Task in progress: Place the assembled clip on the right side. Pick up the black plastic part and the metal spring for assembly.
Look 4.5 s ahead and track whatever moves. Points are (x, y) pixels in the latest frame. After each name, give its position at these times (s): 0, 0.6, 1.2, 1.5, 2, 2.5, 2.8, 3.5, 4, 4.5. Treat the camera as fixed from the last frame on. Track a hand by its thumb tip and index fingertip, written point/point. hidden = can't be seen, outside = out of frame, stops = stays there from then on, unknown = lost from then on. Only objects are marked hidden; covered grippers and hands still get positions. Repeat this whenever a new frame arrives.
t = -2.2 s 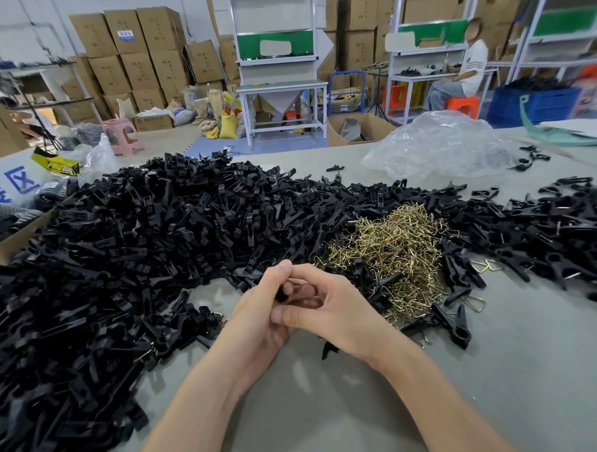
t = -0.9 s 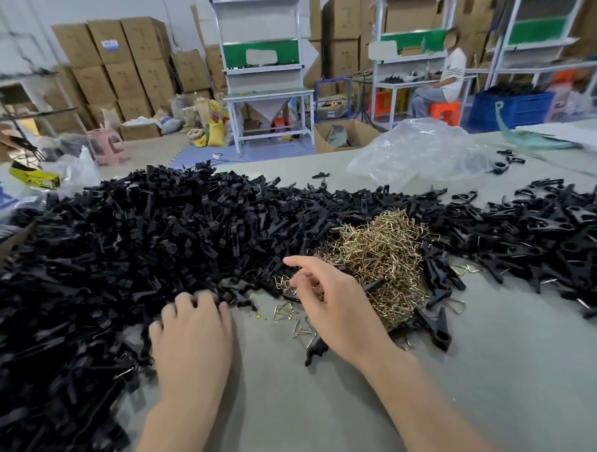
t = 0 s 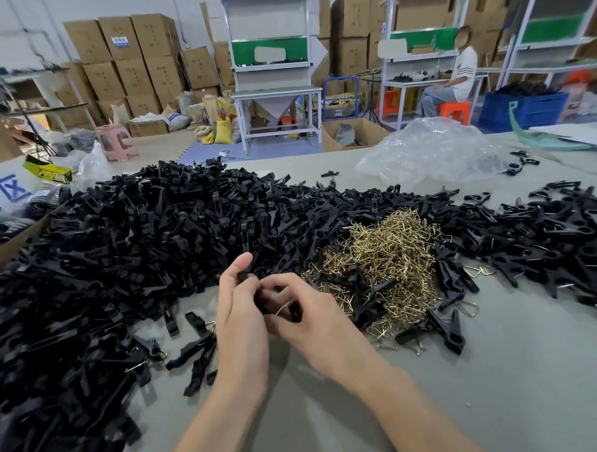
black plastic clip: (258, 298) (293, 260) (288, 266) (294, 262) (290, 266) (283, 269) (286, 269) (303, 278) (442, 216) (418, 224)
left hand: (249, 280)/(253, 255) (249, 264)/(252, 249) (272, 276)/(270, 256) (272, 286)/(277, 252) (268, 273)/(261, 242) (270, 273)/(274, 250) (276, 275)/(280, 254) (270, 273)/(279, 256) (387, 255)/(377, 223) (343, 253)/(329, 259)
right hand: (258, 318)/(257, 284) (290, 273)/(287, 258) (290, 279)/(290, 249) (296, 273)/(295, 243) (292, 275)/(292, 244) (285, 282)/(285, 250) (286, 280)/(287, 249) (300, 271)/(294, 257) (462, 216)/(438, 215) (440, 222)/(406, 218)

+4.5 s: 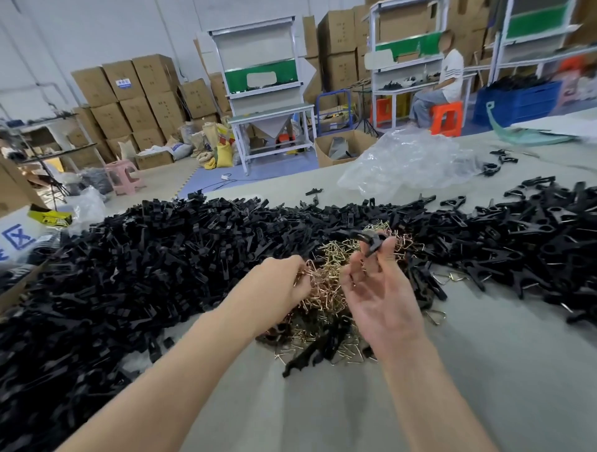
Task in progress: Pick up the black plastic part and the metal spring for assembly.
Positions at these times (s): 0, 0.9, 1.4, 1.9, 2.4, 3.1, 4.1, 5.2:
black plastic clip: (369, 240) (312, 262) (287, 275) (260, 291) (257, 296) (266, 321) (270, 322) hidden
brass wire spring: (308, 270) (269, 278) (261, 305) (247, 298) (247, 304) (270, 322) (274, 322) hidden
left hand: (308, 272)/(298, 279) (258, 272)/(263, 271) (247, 300)/(262, 305) (249, 299)/(260, 296) (251, 303)/(260, 300) (259, 299)/(280, 309) (264, 301)/(287, 314) (265, 316)/(287, 315)
right hand: (386, 237)/(361, 234) (324, 254)/(314, 249) (295, 274)/(290, 258) (271, 292)/(264, 275) (261, 299)/(257, 284) (240, 335)/(234, 313) (241, 335)/(230, 316) (237, 340)/(235, 288)

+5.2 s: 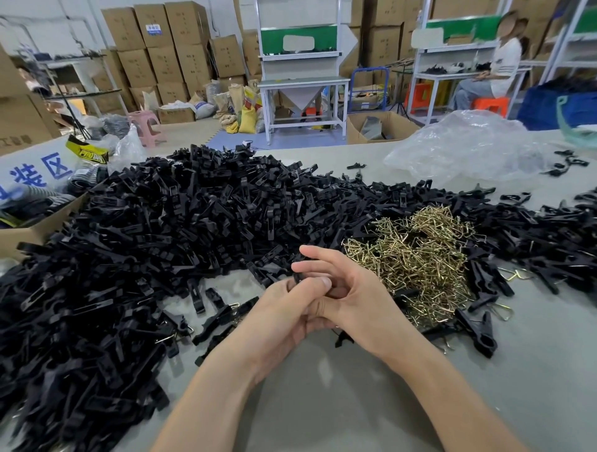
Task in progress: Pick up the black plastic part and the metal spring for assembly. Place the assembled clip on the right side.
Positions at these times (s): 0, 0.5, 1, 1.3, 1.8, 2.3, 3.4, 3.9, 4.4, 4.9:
black plastic clip: hidden hidden (328, 263) (572, 166) hidden hidden hidden hidden hidden hidden
black plastic clip: hidden hidden hidden hidden hidden hidden (309, 260) (319, 248) stops
left hand: (328, 282)/(351, 285) (329, 285)/(346, 291) (283, 246)/(337, 274) (292, 258)/(326, 273) (273, 282)/(268, 276) (265, 290)/(261, 288) (296, 260)/(313, 243) (306, 263)/(304, 238) (314, 267)/(310, 247) (313, 265)/(317, 249)
right hand: (297, 302)/(299, 248) (297, 303)/(296, 264) (316, 265)/(319, 252) outside/(558, 160) (370, 255)/(362, 226) (321, 290)/(308, 285) (315, 275)/(308, 255) (327, 261)/(325, 235) stops

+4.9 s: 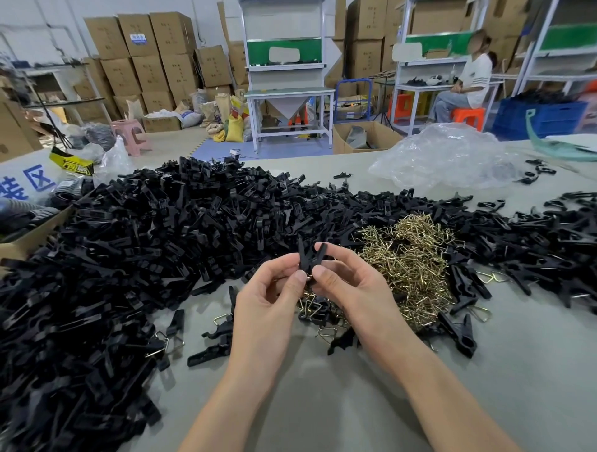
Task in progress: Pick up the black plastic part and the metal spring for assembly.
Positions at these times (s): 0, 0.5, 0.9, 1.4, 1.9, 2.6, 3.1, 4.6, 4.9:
black plastic clip: (311, 258) (310, 260) (319, 255) (354, 243) (345, 243) (327, 251) (306, 272) (300, 279) (295, 293)
brass wire spring: hidden hidden hidden hidden (294, 281) (299, 281) (280, 267) (293, 295) (299, 299)
left hand: (301, 274)/(306, 259) (302, 275)/(303, 263) (298, 279)/(313, 258) (315, 300)/(318, 295) (287, 276)/(298, 271) (300, 282)/(313, 264) (275, 261)/(283, 261) (281, 269)/(291, 276) (277, 287)/(267, 250)
right hand: (312, 270)/(311, 247) (311, 271)/(314, 251) (310, 271)/(301, 260) (342, 253)/(341, 239) (334, 253)/(333, 238) (321, 269)/(312, 251) (308, 285)/(307, 266) (300, 293)/(297, 271) (289, 307)/(285, 284)

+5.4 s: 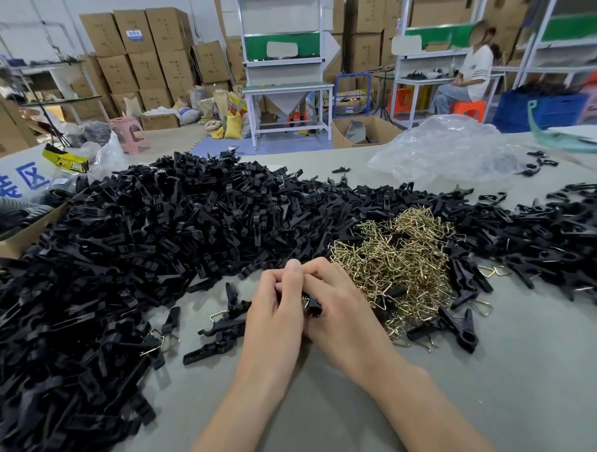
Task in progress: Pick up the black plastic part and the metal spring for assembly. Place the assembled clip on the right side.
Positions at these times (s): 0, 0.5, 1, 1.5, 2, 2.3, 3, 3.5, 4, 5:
black plastic clip: (312, 305) (315, 298) (316, 304) (280, 306) (279, 305) (281, 311) (279, 307) (376, 252) hidden hidden
left hand: (292, 259)/(310, 286) (286, 277)/(317, 284) (289, 276)/(301, 252) (262, 264)/(300, 269) (260, 249)/(304, 262) (255, 259)/(304, 273) (256, 251)/(308, 275) (298, 278)/(315, 270) (281, 305)/(263, 287) (273, 265)/(286, 286)
right hand: (290, 306)/(284, 288) (285, 312)/(273, 264) (290, 309)/(278, 269) (282, 320)/(265, 283) (268, 316)/(265, 293) (271, 324)/(264, 299) (272, 320)/(263, 295) (380, 237)/(368, 238) (445, 218)/(428, 213) (291, 292)/(282, 272)

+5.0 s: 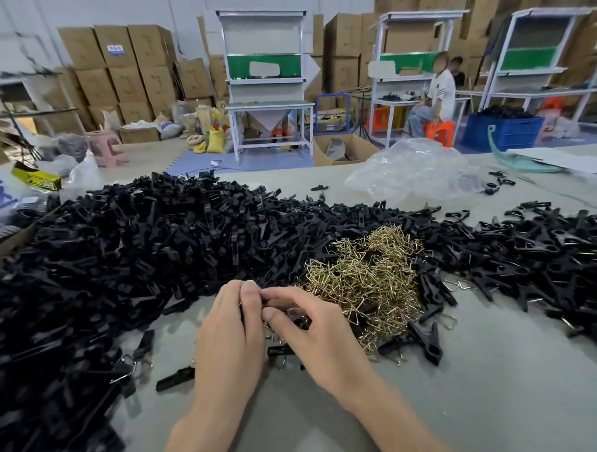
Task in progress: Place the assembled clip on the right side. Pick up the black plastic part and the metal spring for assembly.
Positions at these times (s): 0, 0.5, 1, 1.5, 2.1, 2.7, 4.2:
black plastic clip: hidden (283, 302) (282, 281) (288, 296) (290, 290) (292, 292) (382, 246)
left hand: (246, 286)/(260, 305) (239, 286)/(244, 265) (286, 295)/(284, 273) (270, 300)/(280, 290) (275, 293)/(283, 276) (279, 295)/(286, 279) (339, 281)/(332, 264)
right hand: (265, 312)/(256, 292) (293, 283)/(281, 274) (290, 293)/(289, 266) (300, 285)/(294, 265) (298, 285)/(294, 263) (299, 283)/(296, 262) (394, 254)/(391, 242)

